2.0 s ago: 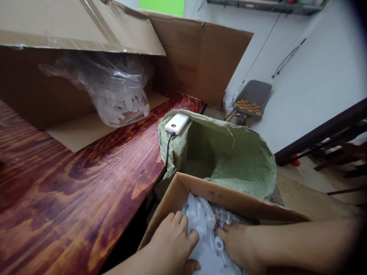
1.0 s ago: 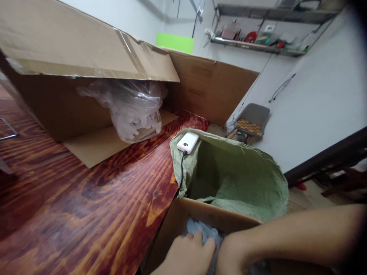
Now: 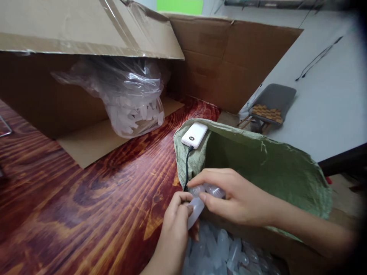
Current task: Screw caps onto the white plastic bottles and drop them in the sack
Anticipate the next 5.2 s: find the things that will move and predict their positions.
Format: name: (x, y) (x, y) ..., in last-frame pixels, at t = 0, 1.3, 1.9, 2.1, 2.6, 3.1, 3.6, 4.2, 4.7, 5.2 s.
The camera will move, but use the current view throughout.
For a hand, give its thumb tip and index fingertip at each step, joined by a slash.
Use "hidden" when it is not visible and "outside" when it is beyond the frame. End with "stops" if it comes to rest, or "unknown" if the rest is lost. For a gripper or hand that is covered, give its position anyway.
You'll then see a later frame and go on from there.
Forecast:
white plastic bottle: (194, 212) (185, 198) (173, 192) (175, 194) (178, 197) (190, 205) (217, 163) hidden hidden hidden
clear plastic cap: (198, 191) (199, 193) (188, 192) (188, 195) (192, 200) (205, 207) (222, 168) hidden hidden hidden
clear plastic cap: hidden hidden hidden hidden hidden hidden hidden (204, 213) (198, 242) (195, 226)
left hand: (191, 203)/(194, 202) (187, 180)/(179, 199) (178, 170)/(172, 191) (179, 172)/(171, 193) (181, 176)/(177, 198) (183, 183)/(179, 201) (192, 199)/(183, 214) outside outside (194, 260)/(185, 266)
right hand: (202, 196)/(188, 189) (198, 196)/(191, 193) (205, 204)/(187, 194) (205, 204)/(184, 190) (188, 208)/(189, 200) (197, 215)/(214, 217) (224, 166)/(235, 166) (191, 230)/(192, 225) (193, 268)/(189, 256) (192, 237)/(182, 233)

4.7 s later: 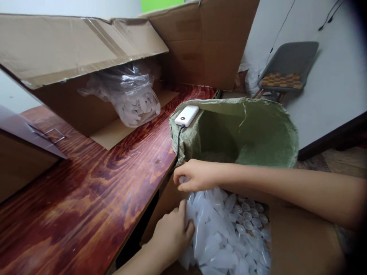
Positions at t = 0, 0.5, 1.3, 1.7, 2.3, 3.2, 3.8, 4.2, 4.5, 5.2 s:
white plastic bottle: hidden (170, 194) (160, 180) (159, 183) (160, 184) (163, 185) (191, 114) hidden hidden hidden
white plastic bottle: hidden hidden (159, 193) (159, 197) (158, 199) (159, 201) (155, 191) (159, 191) (163, 191) (159, 193)
clear plastic cap: (183, 180) (179, 170) (170, 175) (169, 181) (170, 181) (172, 182) (203, 117) hidden hidden hidden
clear plastic cap: hidden hidden hidden hidden hidden hidden hidden (191, 156) (177, 185) (164, 189)
left hand: (188, 221)/(188, 210) (179, 187)/(176, 194) (155, 166)/(161, 188) (155, 168)/(161, 192) (155, 166)/(157, 192) (157, 169)/(158, 194) (145, 163)/(163, 178) (158, 167)/(163, 181) (161, 171)/(164, 172) (161, 170)/(163, 170)
right hand: (179, 191)/(178, 188) (177, 175)/(172, 175) (168, 181)/(167, 176) (174, 204)/(165, 178) (176, 201)/(168, 175) (166, 179)/(181, 187) (202, 124)/(209, 111) (178, 160)/(185, 161) (177, 194)/(167, 183) (168, 194)/(161, 195)

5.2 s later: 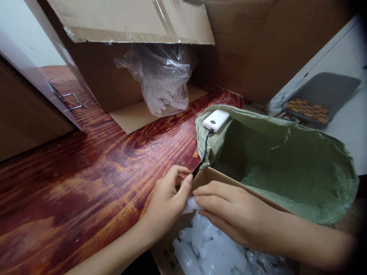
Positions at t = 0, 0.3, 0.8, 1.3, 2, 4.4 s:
white plastic bottle: (190, 205) (187, 207) (187, 211) (191, 213) (270, 140) hidden
clear plastic cap: (198, 203) (196, 205) (196, 210) (199, 213) (278, 139) hidden
left hand: (193, 177)/(192, 176) (192, 175)/(192, 179) (193, 178)/(194, 183) (196, 184)/(196, 184) (197, 185)/(196, 189) (255, 210)/(242, 200)
right hand: (205, 211)/(194, 210) (203, 214)/(193, 211) (206, 231)/(200, 197) (191, 220)/(199, 212) (271, 143)/(291, 133) (237, 252)/(240, 247)

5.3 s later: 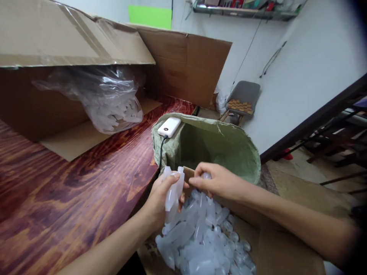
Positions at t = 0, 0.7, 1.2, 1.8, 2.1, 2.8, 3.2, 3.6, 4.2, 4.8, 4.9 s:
white plastic bottle: (179, 182) (186, 187) (188, 184) (190, 188) (190, 187) (192, 190) (187, 185) (192, 188) (185, 150) hidden hidden
white plastic bottle: (167, 180) (179, 216) (181, 205) (186, 198) (186, 197) (188, 200) (182, 197) (185, 195) (182, 200) (176, 195) (177, 194)
white plastic bottle: (171, 196) (174, 185) (175, 185) (178, 192) (178, 191) (180, 194) (174, 187) (176, 191) (175, 185) (169, 180) (170, 179)
clear plastic cap: (205, 178) (194, 179) (194, 180) (197, 184) (197, 183) (199, 188) (194, 182) (198, 183) hidden hidden hidden
clear plastic cap: hidden hidden hidden hidden hidden hidden hidden hidden (215, 154) (195, 167) (192, 169)
left hand: (179, 174)/(184, 182) (194, 189)/(189, 188) (195, 188)/(187, 186) (200, 201)/(189, 191) (200, 200)/(190, 190) (200, 203)/(190, 194) (194, 188)/(188, 189) (197, 193)/(189, 191) (191, 182)/(187, 190) (178, 169)/(184, 182) (177, 169)/(184, 180)
right hand: (189, 181)/(197, 183) (190, 182)/(192, 179) (196, 185)/(186, 180) (202, 187)/(191, 179) (204, 193)/(190, 183) (194, 187)/(198, 188) (194, 185)/(188, 183) (194, 184)/(202, 187) (205, 152)/(208, 153) (181, 167)/(182, 178) (184, 170)/(181, 171)

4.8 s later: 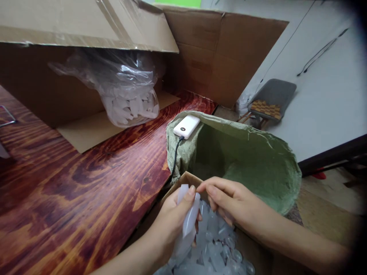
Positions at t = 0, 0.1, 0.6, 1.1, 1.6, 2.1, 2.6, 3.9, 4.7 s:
white plastic bottle: (190, 218) (191, 217) (202, 239) (200, 239) (200, 246) (201, 248) (200, 243) (216, 234) hidden
white plastic bottle: (183, 196) (184, 195) (197, 215) (196, 208) (199, 212) (200, 214) (197, 210) (205, 230) (185, 214)
clear plastic cap: (218, 186) (213, 188) (213, 211) (217, 218) (219, 225) (221, 228) (218, 222) hidden hidden
left hand: (196, 185)/(199, 200) (195, 185)/(199, 197) (222, 229)/(206, 196) (207, 204)/(215, 209) (209, 211)/(218, 208) (211, 216)/(218, 210) (208, 210)/(214, 205) (229, 243)/(215, 208) (202, 199)/(192, 199)
right hand: (202, 187)/(200, 198) (204, 190)/(198, 186) (207, 214)/(203, 216) (220, 225)/(209, 214) (222, 227)/(214, 221) (218, 223)/(220, 227) (217, 232)/(212, 219) (219, 247)/(223, 236) (203, 193)/(206, 194)

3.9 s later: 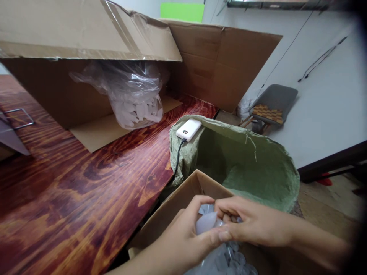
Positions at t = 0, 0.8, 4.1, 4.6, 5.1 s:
white plastic bottle: (206, 224) (187, 210) hidden hidden (212, 245)
white plastic bottle: hidden hidden (267, 200) (252, 234) (223, 220)
cardboard box of bottles and caps: (221, 248) (221, 248) hidden (289, 246) (289, 246)
left hand: (227, 234)/(216, 205) (203, 196)/(194, 197) unknown
right hand: (218, 237)/(222, 230) (204, 190)/(206, 192) (266, 201)/(260, 192) (249, 246)/(236, 228) (225, 216)/(220, 219)

